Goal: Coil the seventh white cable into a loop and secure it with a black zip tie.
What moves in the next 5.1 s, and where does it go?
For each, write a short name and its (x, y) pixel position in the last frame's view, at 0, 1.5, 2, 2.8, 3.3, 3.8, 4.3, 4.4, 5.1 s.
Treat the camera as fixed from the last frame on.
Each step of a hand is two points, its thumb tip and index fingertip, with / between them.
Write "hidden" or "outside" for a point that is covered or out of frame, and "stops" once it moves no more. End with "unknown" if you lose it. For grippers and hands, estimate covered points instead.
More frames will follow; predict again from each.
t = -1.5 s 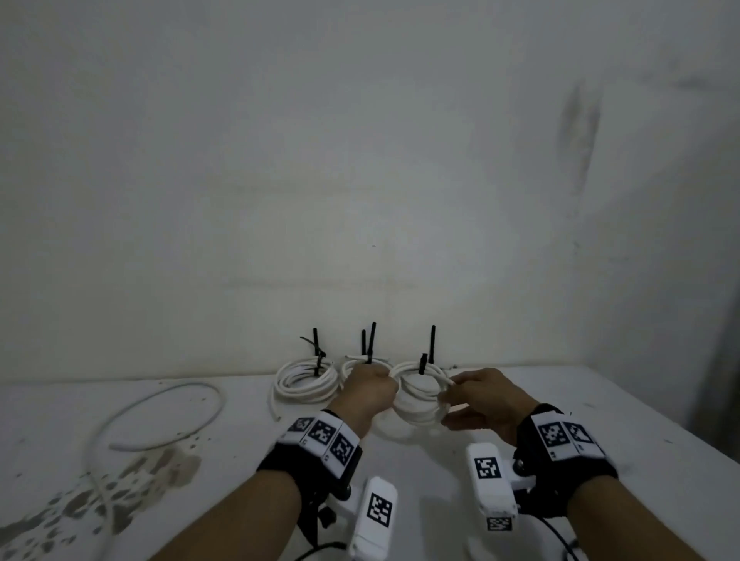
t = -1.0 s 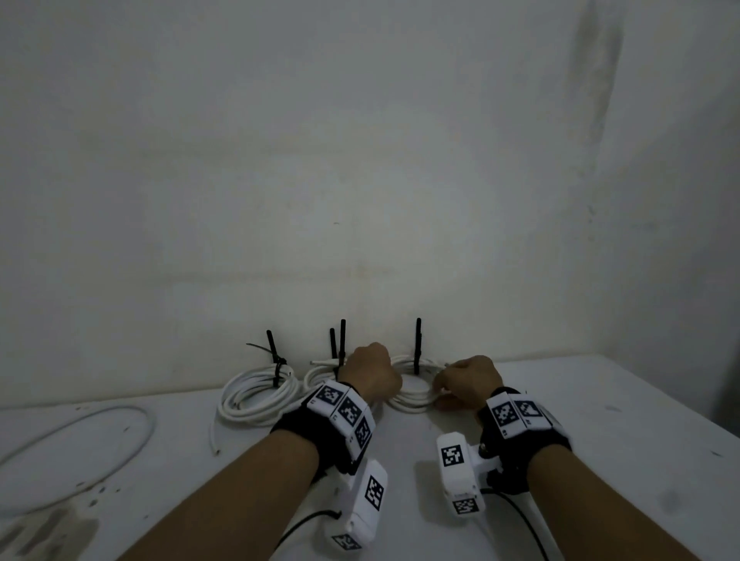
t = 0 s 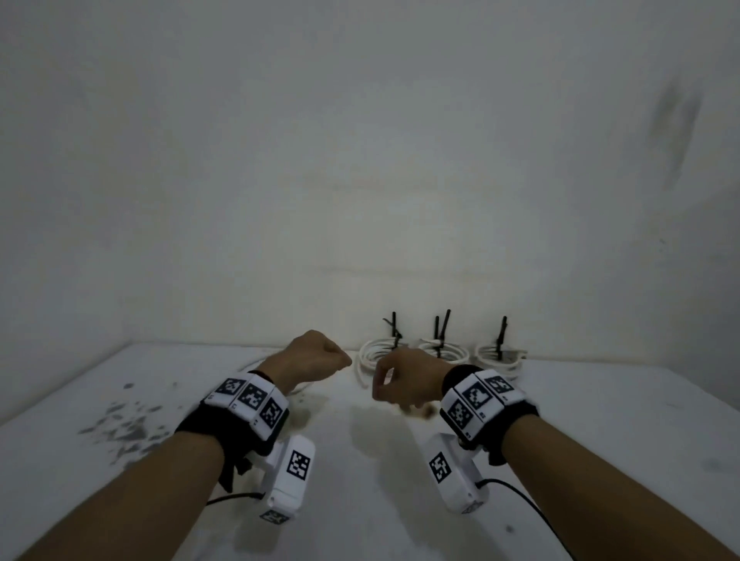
short white cable: (298, 389) (253, 314) (282, 342) (285, 312) (300, 328) (333, 352) (326, 350) (307, 349) (266, 344)
left hand: (342, 361)/(344, 363) (150, 265)/(138, 267) (260, 286)/(276, 289) (232, 291)/(221, 328) (249, 294)/(220, 332) (308, 302)/(291, 345) (300, 302)/(285, 342) (255, 304)/(244, 338) (209, 324)/(201, 336)
right hand: (374, 398)/(374, 400) (292, 349)/(308, 393) (263, 379)/(319, 402) (366, 329)/(365, 352) (385, 324)/(383, 326) (333, 334)/(324, 330) (343, 343)/(332, 349) (412, 318)/(396, 322) (305, 387)/(322, 390)

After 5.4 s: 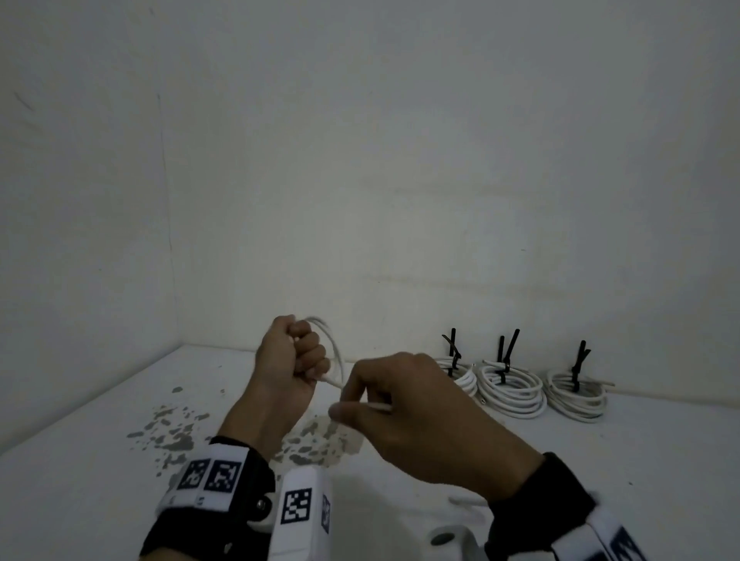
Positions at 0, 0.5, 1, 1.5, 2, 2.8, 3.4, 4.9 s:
short white cable: (331, 356) (408, 408) (375, 358) (362, 347) (332, 339) (360, 364) (380, 350) (282, 348)
left hand: (301, 318)/(299, 334) (395, 349)/(395, 374) (339, 318)/(319, 352) (317, 310)/(300, 344) (282, 312)/(272, 338) (331, 312)/(316, 345) (343, 313)/(324, 345) (240, 334)/(227, 361)
right hand: (330, 405)/(349, 415) (421, 321)/(422, 345) (462, 342)/(456, 368) (444, 369)/(433, 379) (410, 420)/(382, 394) (391, 409)/(434, 418) (450, 316)/(455, 306) (412, 408)/(448, 438)

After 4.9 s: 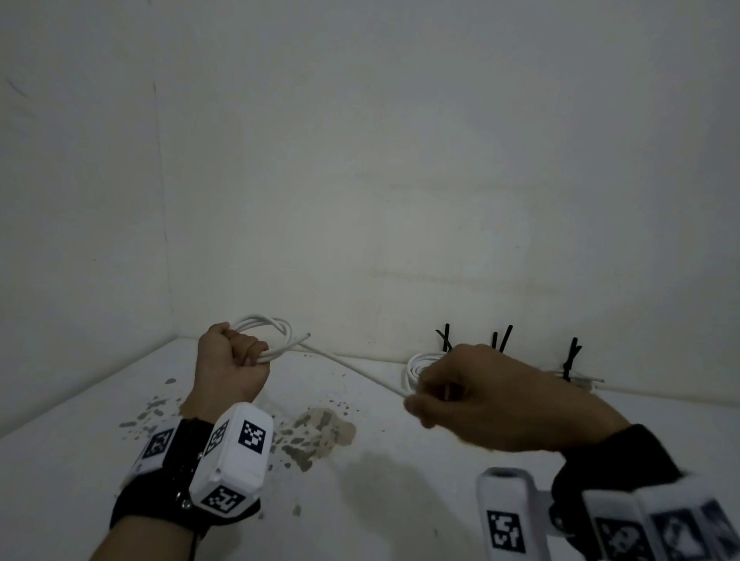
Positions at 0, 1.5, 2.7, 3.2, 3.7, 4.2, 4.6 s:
short white cable: (275, 339) (384, 376) (398, 386) (379, 368) (369, 399) (378, 369) (378, 373)
left hand: (234, 326)/(220, 352) (384, 312)/(353, 349) (413, 314)/(389, 363) (381, 297)/(357, 344) (387, 325)/(372, 373) (379, 293)/(387, 342) (381, 301)/(364, 348)
right hand: (402, 397)/(438, 427) (396, 336)/(395, 353) (420, 361)/(405, 337) (404, 339)/(403, 348) (389, 372)/(397, 381) (424, 320)/(388, 345) (415, 326)/(393, 362)

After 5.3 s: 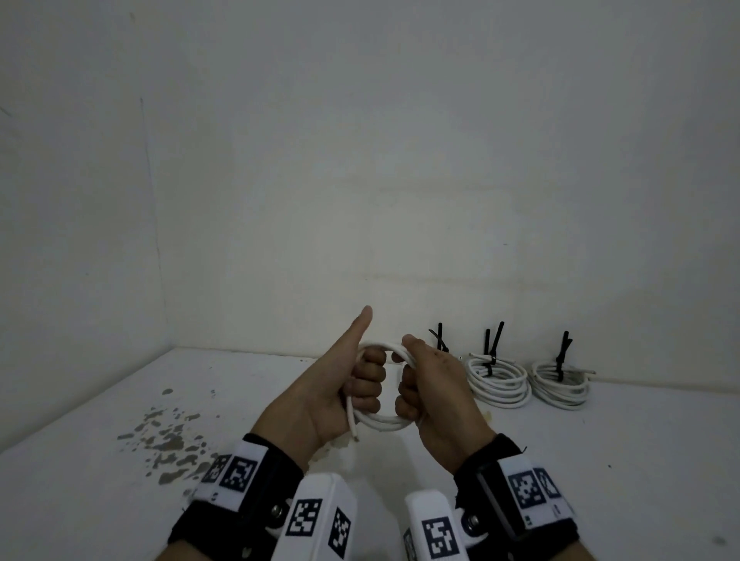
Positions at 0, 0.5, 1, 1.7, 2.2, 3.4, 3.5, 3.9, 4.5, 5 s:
short white cable: (382, 386) (408, 410) (588, 455) (683, 501) (551, 441) (384, 406) (389, 405) (393, 404) (390, 416) (379, 420)
black zip tie: hidden outside outside outside (575, 386) (389, 362) (397, 362) (413, 363) (419, 372) (413, 385)
left hand: (372, 306)/(365, 358) (405, 355)/(395, 382) (581, 393)/(581, 424) (673, 437)/(675, 468) (536, 381)/(531, 409) (392, 360)/(394, 372) (394, 359)/(402, 367) (401, 352)/(416, 345) (404, 367)/(424, 359) (404, 376)/(421, 381)
right hand: (408, 338)/(394, 360) (443, 367)/(419, 388) (738, 543)/outside outside (570, 407)/(580, 411) (399, 351)/(396, 353) (411, 342)/(408, 348) (429, 328)/(419, 342) (437, 347)/(422, 333) (419, 369)/(407, 370)

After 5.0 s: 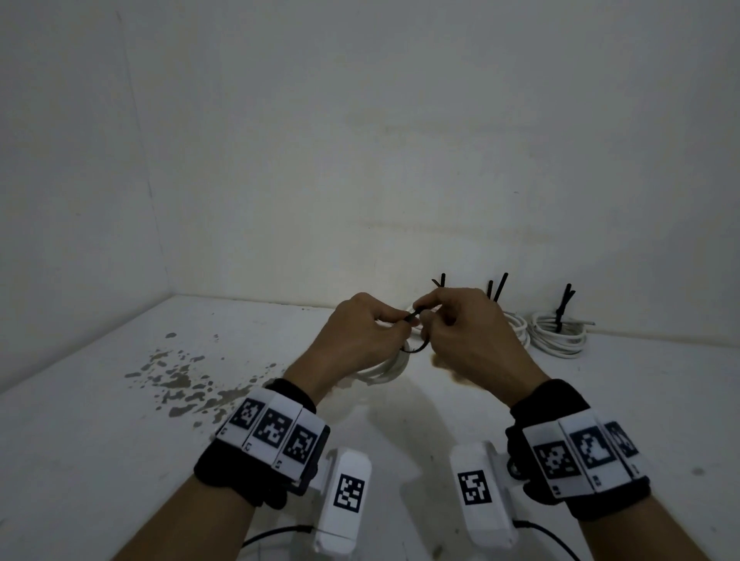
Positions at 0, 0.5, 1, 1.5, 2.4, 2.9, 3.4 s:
short white cable: (383, 360) (399, 346) (376, 343) (385, 344) (385, 332) (375, 325) (381, 318)
black zip tie: (417, 327) (417, 305) (379, 309) (393, 300) (389, 310) (376, 309) (384, 304)
left hand: (408, 319)/(426, 323) (403, 295)/(419, 309) (373, 295)/(382, 311) (380, 291)/(392, 306) (360, 324)/(365, 337) (358, 322)/(353, 332) (361, 317)/(358, 324)
right hand: (425, 312)/(412, 313) (431, 284)/(429, 287) (400, 296)/(398, 306) (411, 268)/(413, 278) (405, 341)/(409, 339) (382, 328)/(387, 342) (395, 331)/(389, 335)

